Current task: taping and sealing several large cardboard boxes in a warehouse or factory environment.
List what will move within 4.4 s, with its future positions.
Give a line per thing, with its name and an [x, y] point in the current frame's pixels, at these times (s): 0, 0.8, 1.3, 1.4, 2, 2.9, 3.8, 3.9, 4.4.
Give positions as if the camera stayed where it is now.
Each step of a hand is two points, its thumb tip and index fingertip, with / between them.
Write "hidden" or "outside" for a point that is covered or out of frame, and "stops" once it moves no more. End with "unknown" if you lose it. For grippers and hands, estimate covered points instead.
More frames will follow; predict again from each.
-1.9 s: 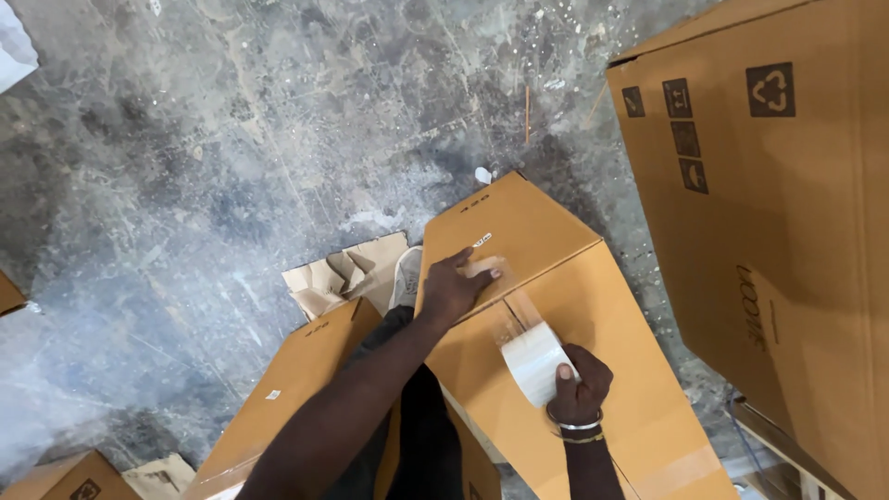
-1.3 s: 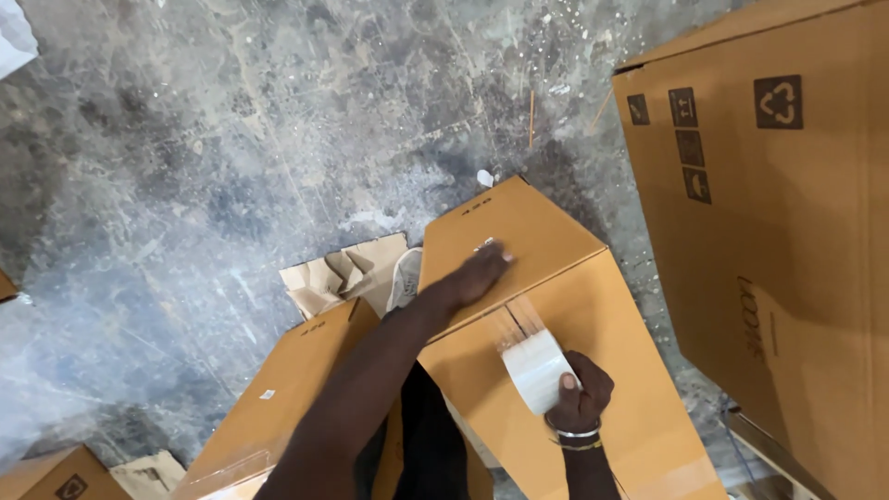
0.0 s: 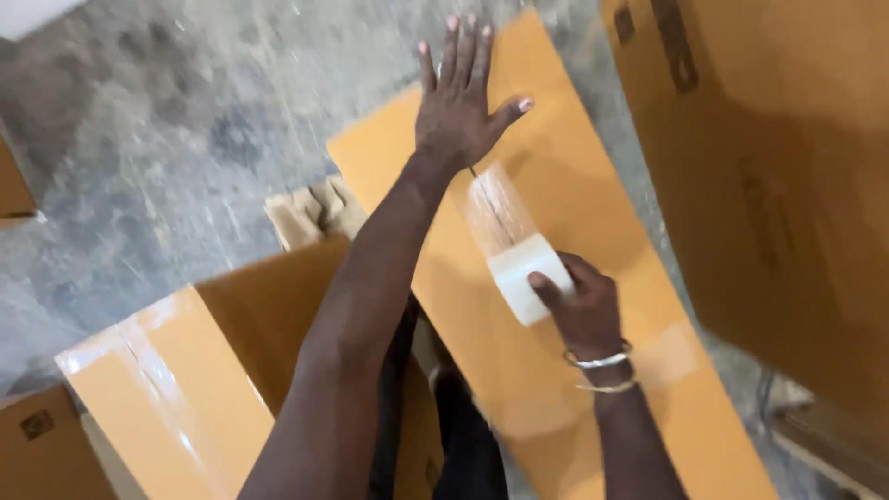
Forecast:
roll of clear packing tape: [531, 278] [611, 399] outside outside outside outside hidden hidden hidden
long brown cardboard box: [542, 292] [495, 283] [511, 322] [518, 342] [538, 364] [538, 354] stops
left hand: [535, 112]/[495, 40] [601, 273]/[581, 203] [704, 492]/[684, 435] outside outside outside outside outside outside
right hand: [528, 273]/[541, 259] [613, 399]/[620, 385] outside outside outside outside outside outside outside

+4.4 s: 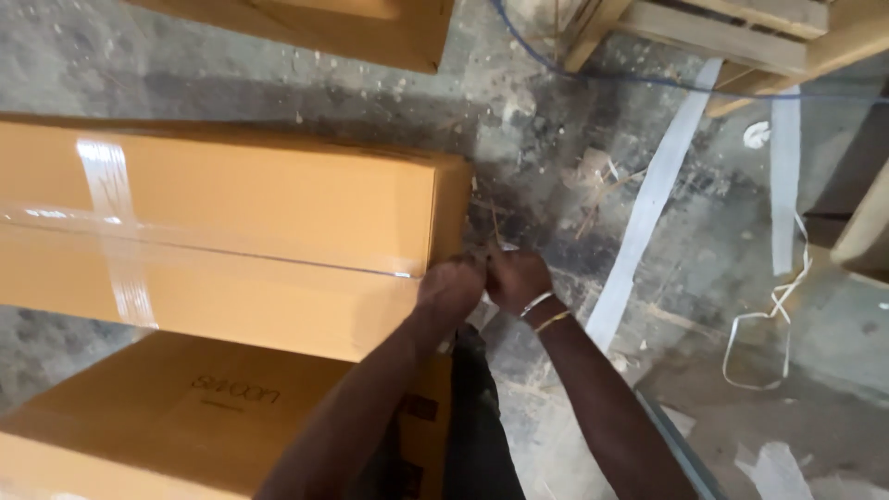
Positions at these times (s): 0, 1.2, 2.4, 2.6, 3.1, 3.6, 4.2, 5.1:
roll of clear packing tape: hidden [508, 414] [467, 265] [468, 265] [462, 267] [431, 394] [380, 392] [393, 387]
long brown cardboard box: [208, 243] [208, 243] [208, 243] [208, 243] [239, 238] [273, 238] [286, 233] [285, 217]
left hand: [479, 282]/[478, 271] [505, 365]/[505, 371] [438, 150]/[405, 135] [435, 163]/[401, 141] [463, 174]/[445, 169] [451, 172]/[417, 174] [443, 163]/[427, 156] [447, 256]/[447, 223]
right hand: [485, 280]/[484, 241] [534, 393]/[523, 379] [504, 251]/[493, 230] [504, 251]/[492, 232] [508, 257]/[481, 255] [457, 371]/[436, 365] [410, 366]/[392, 361] [430, 360]/[415, 354]

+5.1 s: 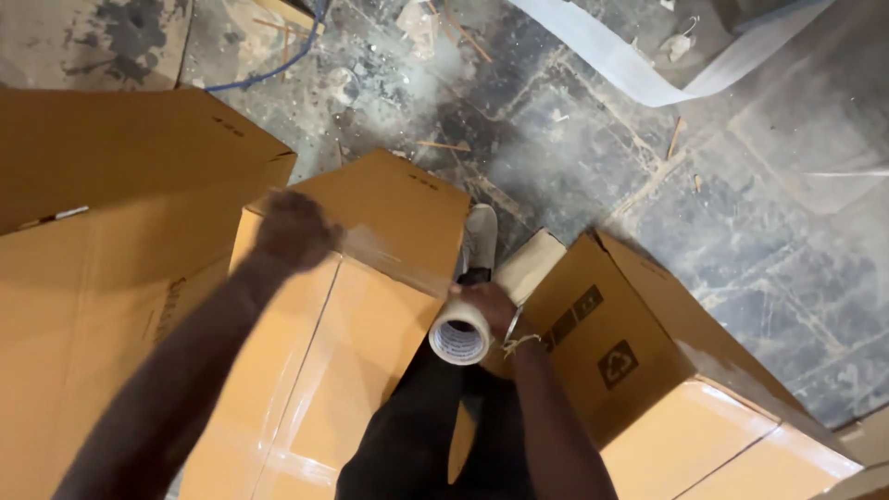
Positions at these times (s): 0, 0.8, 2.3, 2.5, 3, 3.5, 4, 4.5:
roll of clear packing tape: [460, 333] [429, 386] outside outside outside outside outside outside
long brown cardboard box: [326, 340] [379, 443] outside outside outside outside outside [296, 445]
left hand: [346, 231]/[320, 219] [469, 314]/[459, 310] outside outside outside outside outside [383, 445]/[385, 415]
right hand: [459, 286]/[453, 296] [467, 372]/[446, 359] outside outside outside outside outside outside

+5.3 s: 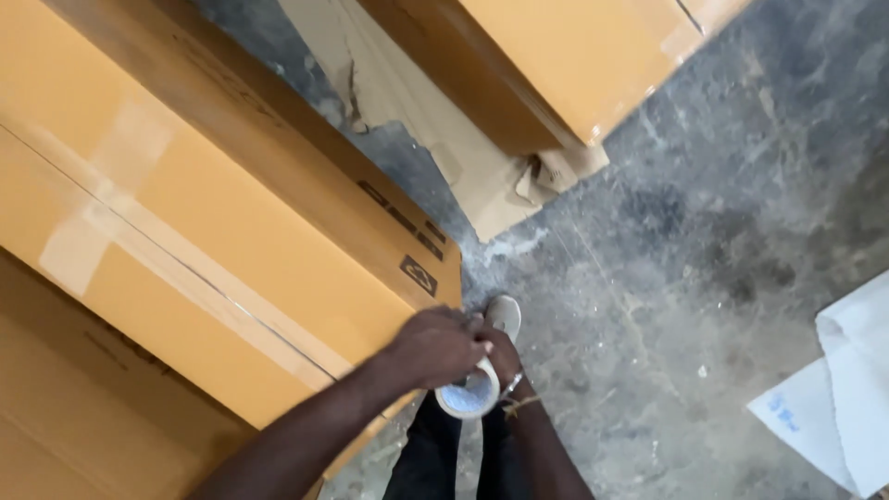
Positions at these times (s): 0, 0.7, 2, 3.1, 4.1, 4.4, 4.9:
roll of clear packing tape: [467, 389] [450, 398] [313, 467] [309, 462] [269, 455] [271, 441] [273, 449]
long brown cardboard box: [195, 222] [195, 222] [195, 222] [195, 222] [195, 222] [195, 222] [235, 248]
left hand: [473, 376]/[471, 359] [438, 414]/[424, 391] [311, 479]/[303, 480] [310, 473]/[302, 471] [267, 458]/[264, 459] [268, 438]/[263, 442] [363, 447]/[369, 423]
right hand: [480, 321]/[461, 329] [459, 356]/[452, 370] [269, 469]/[289, 464] [252, 454]/[271, 451] [241, 472]/[218, 454] [257, 432]/[240, 427] [256, 438]/[244, 439]

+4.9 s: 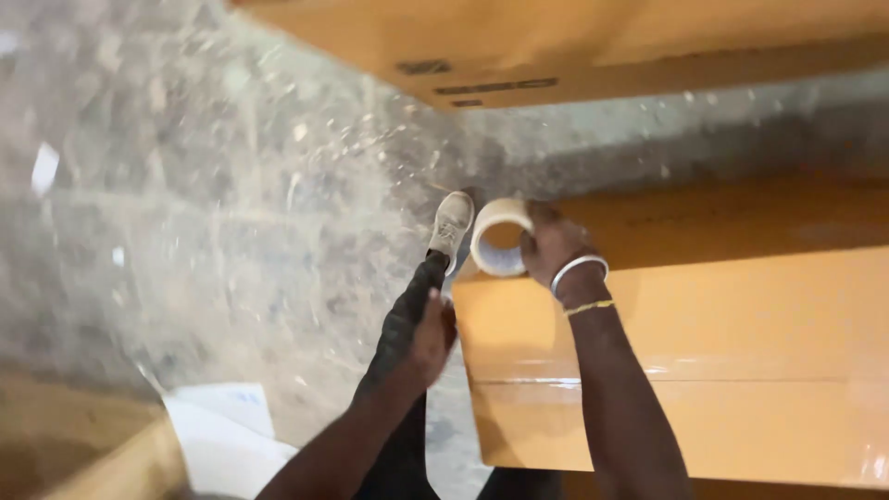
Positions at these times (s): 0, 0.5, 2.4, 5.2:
roll of clear packing tape: [503, 239] [519, 235] [578, 219] outside
long brown cardboard box: [694, 333] [742, 337] hidden hidden
left hand: [439, 295]/[449, 283] [445, 447]/[452, 405] unknown
right hand: [527, 238]/[532, 207] [536, 230]/[539, 210] [589, 204]/[573, 158] outside

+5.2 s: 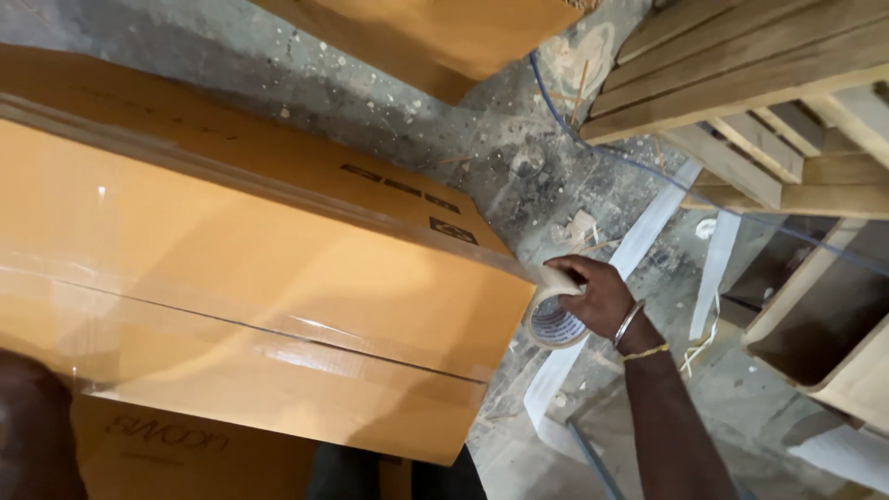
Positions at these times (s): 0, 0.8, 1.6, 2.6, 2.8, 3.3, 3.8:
roll of clear packing tape: [556, 311] [558, 308] [556, 313] [636, 452] [664, 419] [618, 355] [489, 337]
long brown cardboard box: hidden [230, 271] [170, 259] stops
right hand: [563, 300]/[550, 263] [567, 291]/[561, 261] [591, 281]/[561, 268] [625, 422]/[607, 419] [652, 396]/[641, 391] [622, 341]/[609, 325] [483, 327]/[484, 310]

